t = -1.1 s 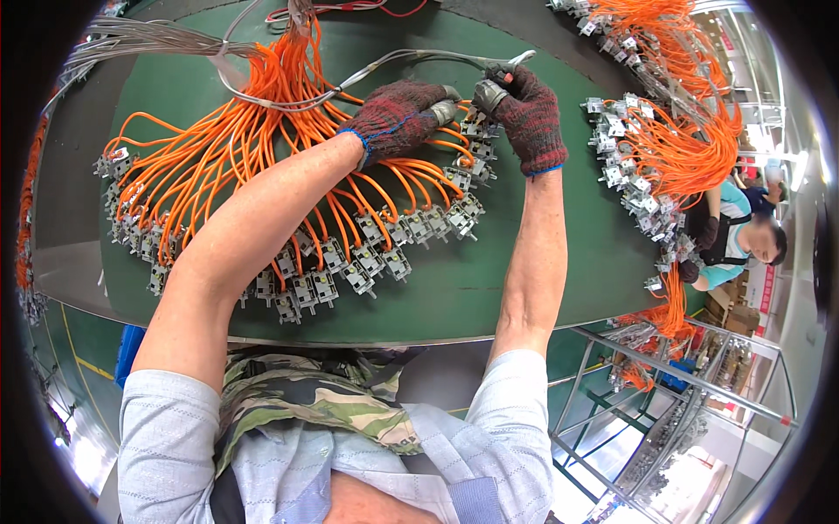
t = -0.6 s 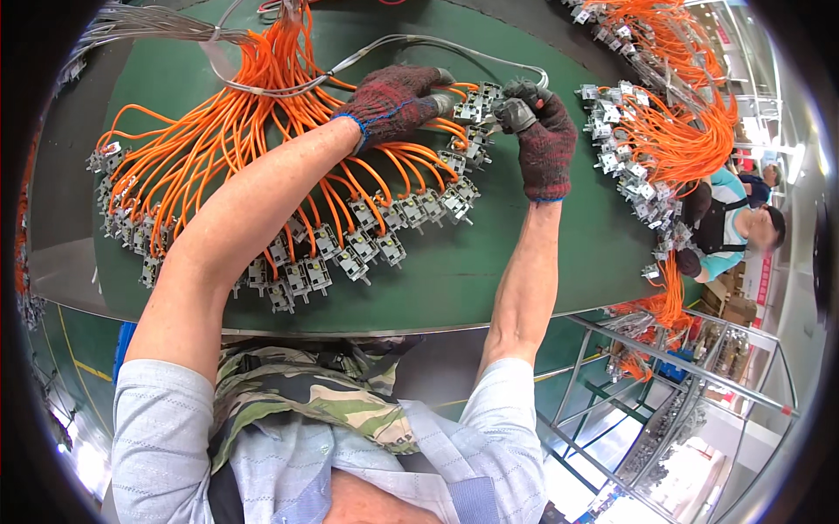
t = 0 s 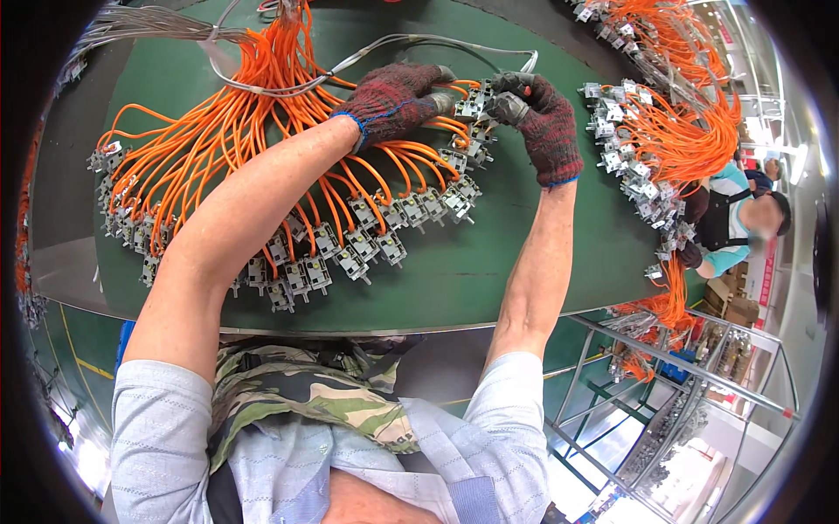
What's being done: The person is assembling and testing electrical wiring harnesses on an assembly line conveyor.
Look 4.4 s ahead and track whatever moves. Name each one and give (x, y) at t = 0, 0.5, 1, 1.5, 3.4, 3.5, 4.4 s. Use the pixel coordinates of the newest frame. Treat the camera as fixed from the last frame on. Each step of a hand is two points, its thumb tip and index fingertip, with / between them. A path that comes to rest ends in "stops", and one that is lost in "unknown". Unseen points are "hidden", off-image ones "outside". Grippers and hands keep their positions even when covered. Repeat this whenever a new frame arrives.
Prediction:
test connector with gray cable: (505, 94) (516, 141) (512, 146) (511, 144) (510, 178) (506, 177) (492, 190)
left hand: (448, 103)/(445, 78) (447, 101)/(446, 77) (446, 101)/(446, 76) (446, 102)/(447, 77) (405, 103)/(425, 50) (397, 107)/(423, 53) (340, 196)/(355, 138)
right hand: (500, 99)/(502, 81) (539, 141)/(541, 122) (530, 151)/(532, 131) (526, 144)/(532, 128) (502, 170)/(512, 159) (496, 169)/(507, 157) (489, 184)/(503, 171)

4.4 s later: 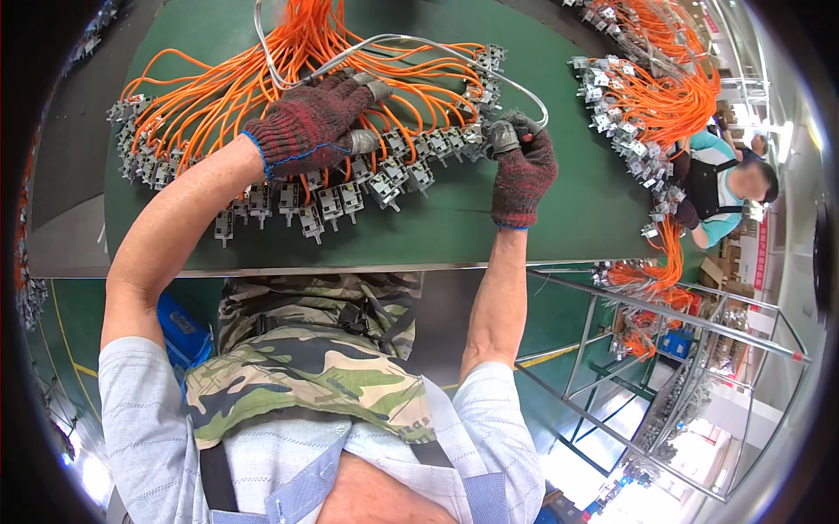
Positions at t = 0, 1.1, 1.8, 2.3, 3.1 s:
test connector with gray cable: (502, 132) (477, 132) (466, 143) (448, 139) (444, 134)
left hand: (366, 137)/(380, 87) (368, 139)/(384, 84) (373, 141)/(381, 86) (370, 141)/(398, 103) (372, 140)/(396, 112)
right hand: (499, 127)/(510, 117) (468, 126)/(480, 115) (461, 145)/(480, 130) (441, 139)/(464, 123) (439, 133)/(455, 118)

